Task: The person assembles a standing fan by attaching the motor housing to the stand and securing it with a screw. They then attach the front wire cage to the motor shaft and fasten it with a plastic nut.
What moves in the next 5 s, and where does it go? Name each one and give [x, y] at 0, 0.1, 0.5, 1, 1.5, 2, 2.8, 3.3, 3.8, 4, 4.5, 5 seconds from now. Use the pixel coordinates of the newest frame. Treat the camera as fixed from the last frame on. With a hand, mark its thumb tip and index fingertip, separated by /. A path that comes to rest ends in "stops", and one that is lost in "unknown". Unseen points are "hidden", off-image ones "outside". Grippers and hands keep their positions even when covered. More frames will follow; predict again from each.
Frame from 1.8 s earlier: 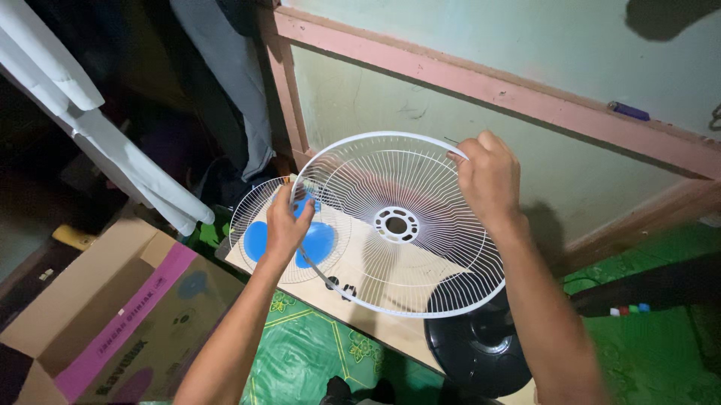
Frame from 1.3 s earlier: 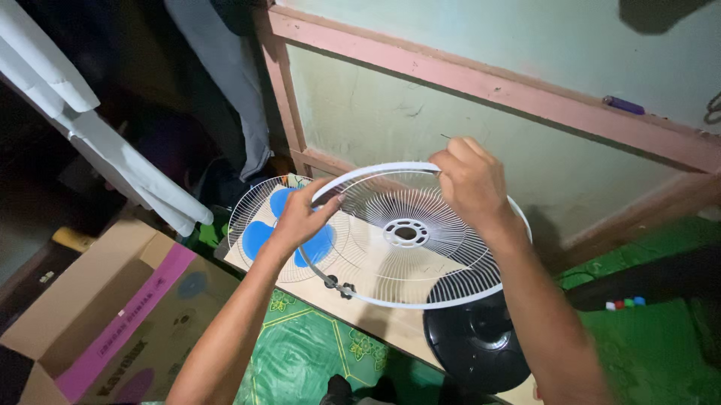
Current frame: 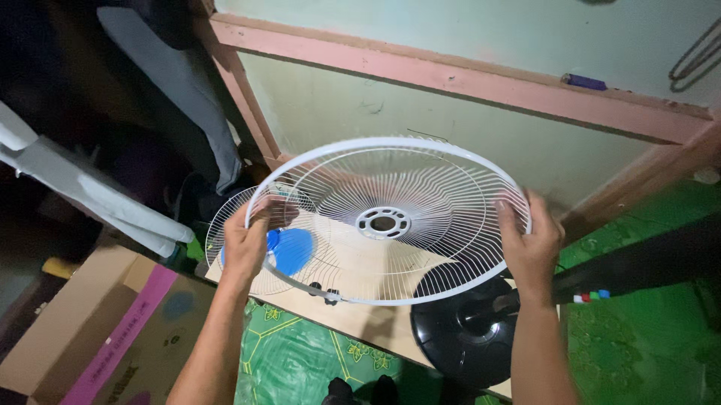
white wire fan cage with slotted hub: [383, 223] [386, 219] [389, 223] [399, 224] [401, 239] [399, 254] [453, 269] [568, 277] outside outside outside outside
left hand: [268, 204]/[281, 198] [261, 201]/[277, 198] [258, 203]/[271, 199] [245, 198]/[264, 195] [239, 213]/[258, 205] [230, 232]/[254, 225] [263, 233]/[284, 210] [332, 231]/[355, 202] [459, 240]/[489, 196] [519, 240]/[545, 195] [665, 241]/[684, 180] outside
right hand: [502, 205]/[511, 193] [507, 209]/[518, 199] [514, 230]/[523, 223] [548, 265]/[570, 244] [561, 293]/[580, 276] [572, 314]/[603, 304] [657, 359]/[697, 347] outside outside outside outside outside

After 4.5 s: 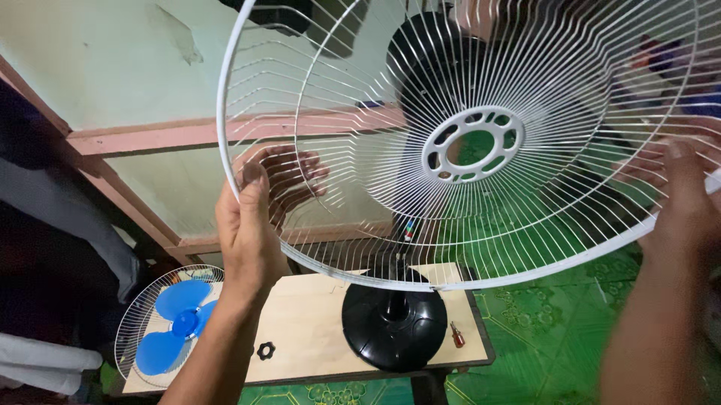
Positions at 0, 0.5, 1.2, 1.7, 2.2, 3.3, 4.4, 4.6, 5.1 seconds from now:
white wire fan cage with slotted hub: [473, 143] [479, 116] [479, 96] [474, 91] [473, 95] [467, 96] [460, 102] [462, 102] [468, 94]
left hand: [257, 173]/[280, 145] [279, 142]/[299, 120] [279, 107]/[304, 97] [274, 91]/[299, 88] [273, 96]/[299, 92] [276, 99]/[305, 97] [274, 144]/[298, 134] [280, 148]/[301, 137] [283, 141]/[306, 129]
right hand: [668, 153]/[676, 135] [657, 113]/[684, 96] [644, 97]/[656, 76] [639, 91]/[651, 68] [638, 90]/[648, 67] [621, 91]/[629, 71] [643, 67]/[651, 45] [650, 59]/[659, 36] [659, 50]/[664, 37]

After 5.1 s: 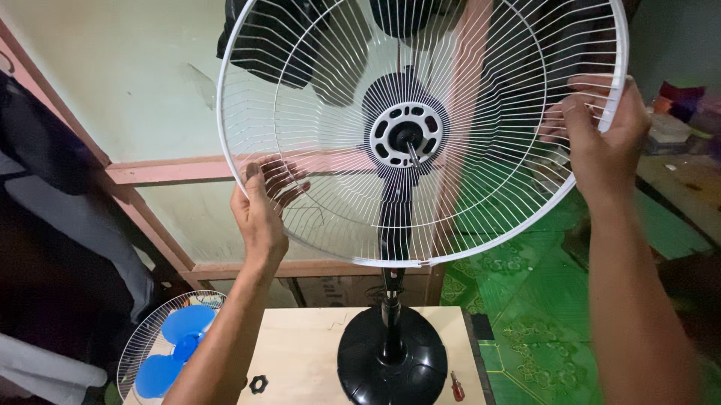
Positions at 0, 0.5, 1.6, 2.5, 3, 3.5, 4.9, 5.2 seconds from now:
left hand: [253, 169]/[277, 161] [255, 169]/[275, 159] [257, 168]/[280, 165] [256, 166]/[281, 166] [252, 163]/[279, 161] [254, 162]/[280, 162] [276, 182]/[278, 167] [279, 188]/[279, 172]
right hand: [570, 97]/[574, 86] [561, 109]/[568, 92] [555, 107]/[566, 90] [565, 100]/[576, 83] [568, 103]/[576, 86] [561, 109]/[570, 91] [557, 128]/[580, 107] [567, 145]/[602, 122]

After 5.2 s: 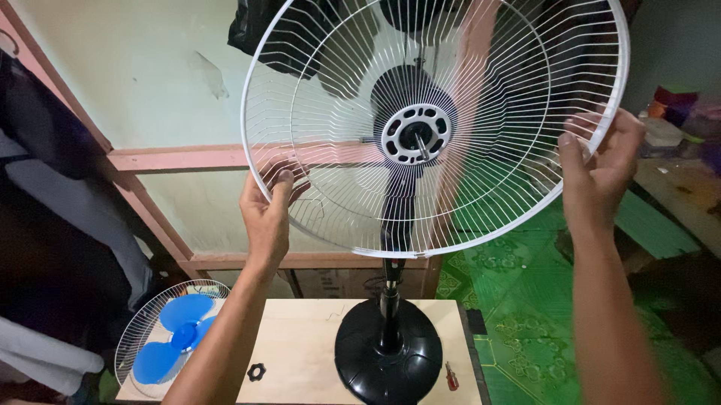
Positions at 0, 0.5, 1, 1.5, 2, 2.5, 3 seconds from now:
white wire fan cage with slotted hub: [418, 132] [421, 136] [426, 134] [431, 136] [434, 140] [407, 187] [407, 212]
left hand: [287, 174]/[287, 160] [295, 196]/[292, 177] [308, 206]/[303, 189] [301, 248]/[296, 228] [235, 288]/[244, 279] [225, 328]/[226, 323] [240, 361]/[235, 353]
right hand: [566, 140]/[599, 119] [534, 186]/[557, 175] [377, 268]/[383, 234] [389, 252]/[380, 236] [388, 253]/[380, 245] [393, 254]/[381, 247] [399, 256]/[391, 249]

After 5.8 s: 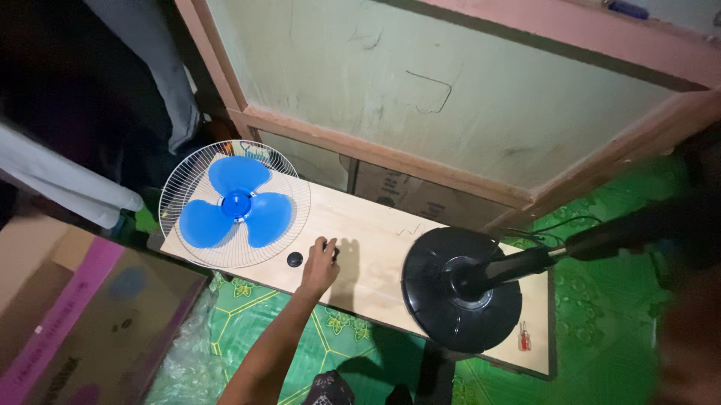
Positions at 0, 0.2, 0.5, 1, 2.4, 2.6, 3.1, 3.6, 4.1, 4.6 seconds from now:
black lobed plastic nut: [331, 252] [342, 239] [355, 230] [408, 232] outside outside outside outside outside outside
left hand: [333, 264]/[335, 240] [347, 256]/[346, 228] [361, 245]/[358, 214] [414, 249]/[406, 205] outside outside outside outside outside outside

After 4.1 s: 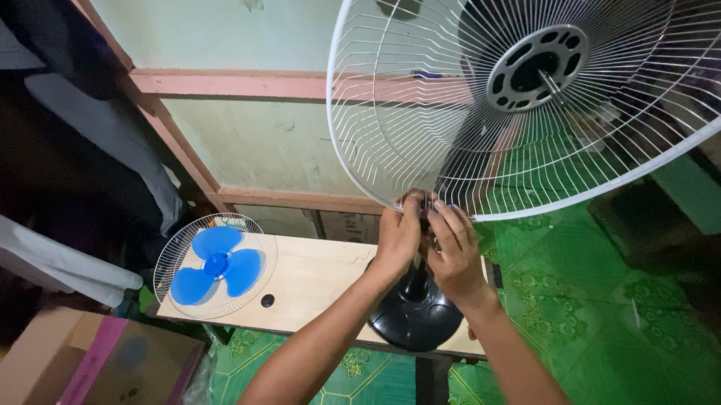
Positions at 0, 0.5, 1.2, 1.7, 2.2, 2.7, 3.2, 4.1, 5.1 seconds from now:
white wire fan cage with slotted hub: [537, 70] [537, 70] [535, 69] [536, 67] [534, 68] [530, 68] [533, 68] [526, 57] [523, 64]
black lobed plastic nut: [426, 227] [427, 230] [432, 236] [465, 234] [482, 223] [525, 188] [571, 165] [551, 100] [538, 78]
left hand: [413, 196]/[432, 199] [415, 197]/[432, 198] [409, 195]/[428, 196] [410, 193]/[428, 196] [411, 194]/[431, 199] [411, 190]/[433, 201] [411, 188]/[435, 198] [409, 183]/[434, 197] [424, 193]/[450, 201]
right hand: [422, 240]/[425, 232] [429, 236]/[434, 230] [431, 257]/[435, 244] [480, 253]/[471, 240] [504, 245]/[485, 227] [524, 213]/[523, 192] [542, 185]/[594, 139] [489, 116]/[579, 76] [486, 91]/[559, 47]

